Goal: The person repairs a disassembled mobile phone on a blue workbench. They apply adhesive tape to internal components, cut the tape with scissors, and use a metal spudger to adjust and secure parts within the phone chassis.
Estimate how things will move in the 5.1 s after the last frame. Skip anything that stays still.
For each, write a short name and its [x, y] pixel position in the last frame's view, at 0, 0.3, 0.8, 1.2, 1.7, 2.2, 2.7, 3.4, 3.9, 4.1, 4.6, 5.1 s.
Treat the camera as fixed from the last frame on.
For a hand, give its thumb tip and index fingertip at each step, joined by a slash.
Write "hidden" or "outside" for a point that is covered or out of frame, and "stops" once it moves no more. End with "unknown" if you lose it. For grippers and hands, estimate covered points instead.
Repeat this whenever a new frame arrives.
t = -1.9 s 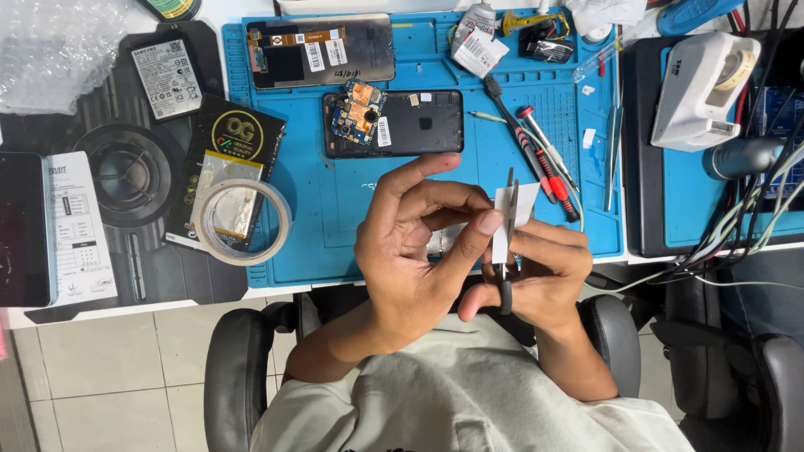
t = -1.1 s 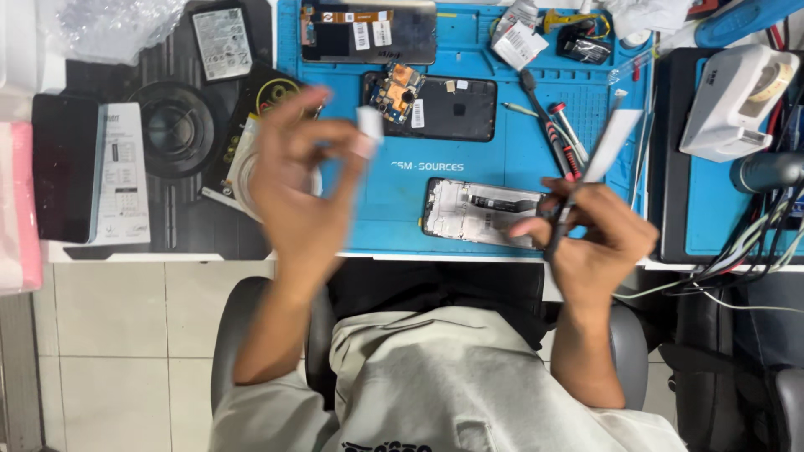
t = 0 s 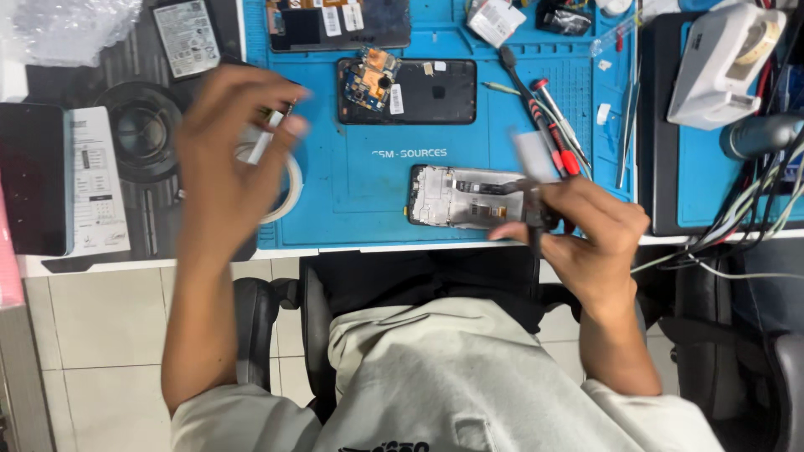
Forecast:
black-handled scissors: [533, 201] [517, 225] [523, 215] [601, 176] [584, 125] [594, 125] stops
long white tape strip: [536, 157] [500, 205] [499, 192] [478, 141] [439, 188] [435, 195] [492, 191] [477, 192] [477, 195] stops
left hand: [312, 125]/[302, 99] [469, 198]/[466, 181] [485, 172]/[476, 169] [429, 124]/[432, 131] [404, 178]/[404, 181] [402, 190]/[400, 195] [458, 188]/[454, 197] [443, 189]/[439, 198] [447, 193]/[443, 200] [449, 191]/[446, 201] stops
right hand: [494, 231]/[537, 193] [501, 257]/[530, 216] [530, 256]/[542, 212] [573, 198]/[624, 173] [572, 157]/[566, 131] [496, 201]/[484, 191] [561, 189]/[552, 184] [522, 191]/[514, 180] [519, 189]/[514, 180] [524, 190]/[522, 180] stops

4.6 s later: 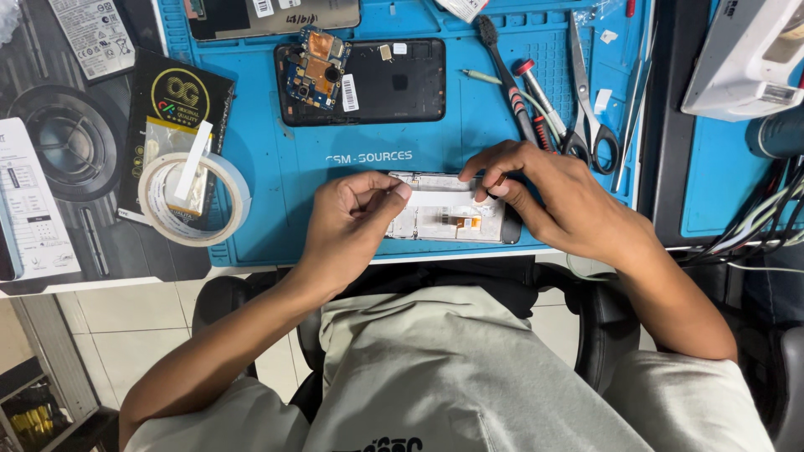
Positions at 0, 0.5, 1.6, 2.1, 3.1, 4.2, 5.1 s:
long white tape strip: [441, 198] [441, 199] [441, 199] [441, 201] [439, 201] [438, 200] [421, 200]
right hand: [495, 184]/[494, 176] [492, 188]/[489, 176] [478, 215]/[477, 180] [477, 215]/[466, 178] [486, 213]/[469, 166] [475, 215]/[464, 165] [432, 206]/[433, 142]

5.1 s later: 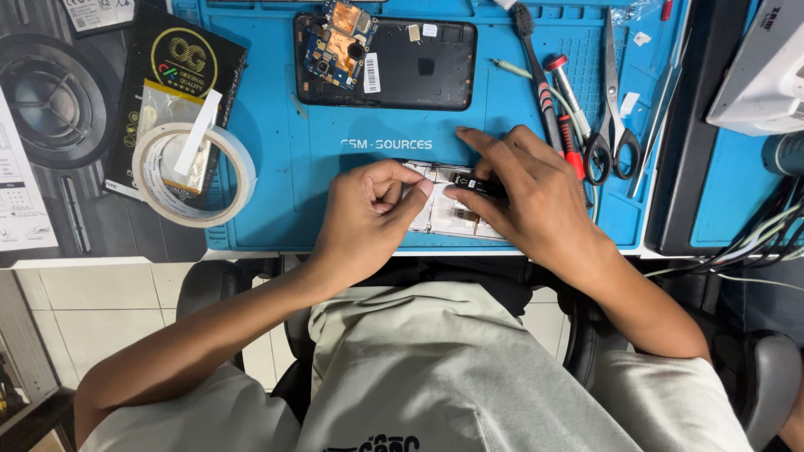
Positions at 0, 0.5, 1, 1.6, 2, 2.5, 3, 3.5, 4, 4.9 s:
black-handled scissors: [612, 108] [612, 108] [612, 108] [607, 114] [660, 127] [526, 275] [590, 270] [583, 244] [624, 243] [451, 281]
long white tape strip: [441, 191] [443, 193] [464, 203] stops
clear plastic film strip: [637, 11] [637, 11] [637, 11] [637, 11] [620, 68] [599, 136] [632, 95] [638, 83] [650, 73] [643, 62]
right hand: [453, 197]/[463, 130] [457, 209]/[461, 131] [623, 103]/[651, 73] [612, 169]/[620, 107] [645, 192]/[686, 131] [521, 341]/[530, 267] [645, 361]/[549, 250] [562, 306]/[598, 151] [663, 327]/[634, 139] [466, 339]/[421, 279]

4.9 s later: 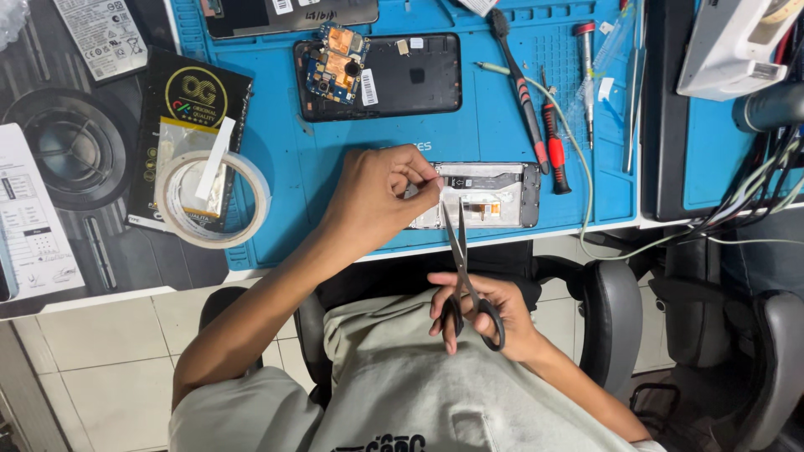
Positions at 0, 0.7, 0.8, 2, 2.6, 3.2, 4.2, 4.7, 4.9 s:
black-handled scissors: [462, 274] [456, 265] [454, 265] [452, 263] [455, 328] [624, 120] [605, 115] stops
small white tape piece: hidden hidden hidden hidden [354, 174] [376, 184] [424, 212] hidden hidden
phone chassis with silver interior: [472, 196] [472, 196] [472, 196] [472, 196] [472, 196] [472, 196] [476, 203] [493, 203] [498, 213]
left hand: [437, 188]/[430, 186] [437, 191]/[430, 190] [437, 191]/[430, 190] [435, 192]/[427, 189] [344, 176]/[333, 176] [366, 183]/[360, 177] [423, 213]/[418, 206] [490, 205]/[488, 197] [487, 203]/[490, 205]
right hand: [485, 323]/[433, 276] [478, 303]/[433, 266] [475, 303]/[433, 267] [466, 297]/[434, 276] [473, 360]/[460, 317] [632, 158]/[646, 152] [489, 230]/[503, 205] [455, 265]/[474, 233] [485, 263]/[498, 247]

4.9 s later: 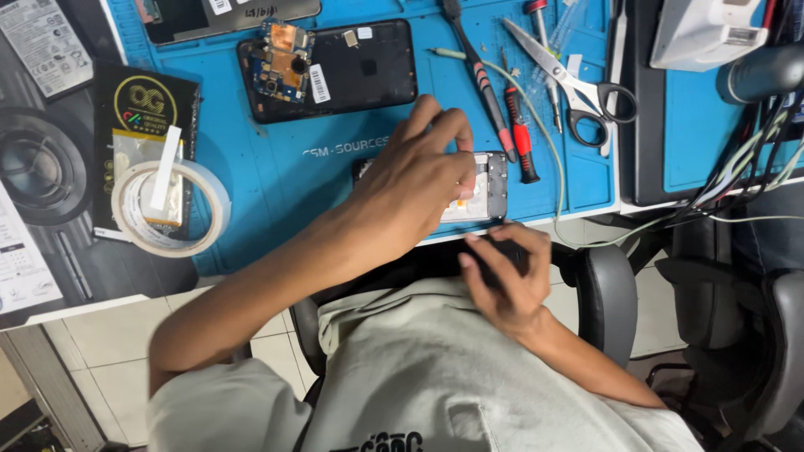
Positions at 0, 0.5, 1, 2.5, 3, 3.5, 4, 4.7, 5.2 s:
phone chassis with silver interior: [442, 191] [442, 191] [442, 191] [442, 191] [442, 191] [442, 191] [442, 191] [408, 191] [405, 177]
left hand: [454, 188]/[455, 190] [495, 186]/[493, 174] [481, 181]/[476, 175] [478, 173]/[490, 169] [482, 190]/[495, 162] [479, 175]/[500, 155] [418, 169]/[413, 140] [405, 237]/[400, 165] [391, 192]/[401, 172]
right hand: [463, 250]/[471, 233] [500, 221]/[505, 215] [483, 224]/[490, 210] [480, 226]/[482, 207] [476, 225]/[481, 207] [462, 224]/[485, 187] [466, 232]/[476, 199] [484, 183]/[475, 160] [484, 188]/[460, 167]

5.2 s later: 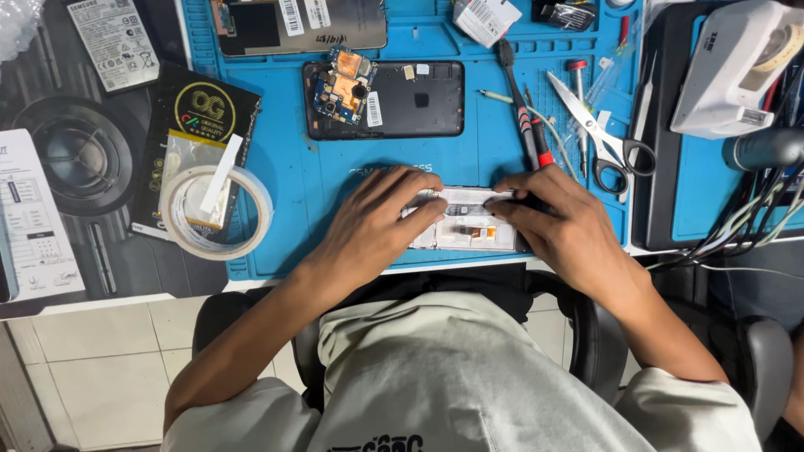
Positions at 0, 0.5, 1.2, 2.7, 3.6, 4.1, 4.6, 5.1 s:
phone chassis with silver interior: [465, 218] [461, 206] [462, 203] [450, 230] [446, 231] [455, 230] stops
blue and copper circuit board: [343, 87] [343, 87] [343, 87] [354, 116] [395, 238] [394, 237] [360, 229] [418, 231]
left hand: [426, 221]/[438, 205] [420, 227]/[432, 203] [431, 225]/[438, 194] [325, 109]/[379, 64] [391, 265]/[395, 184] [396, 269]/[391, 187] [368, 260]/[347, 180] [417, 257]/[416, 189]
right hand: [512, 226]/[493, 205] [510, 210]/[508, 197] [518, 217]/[492, 195] [472, 231]/[478, 208] [428, 215]/[431, 184] [433, 202]/[424, 181] [448, 205]/[418, 191] [463, 174]/[457, 163]

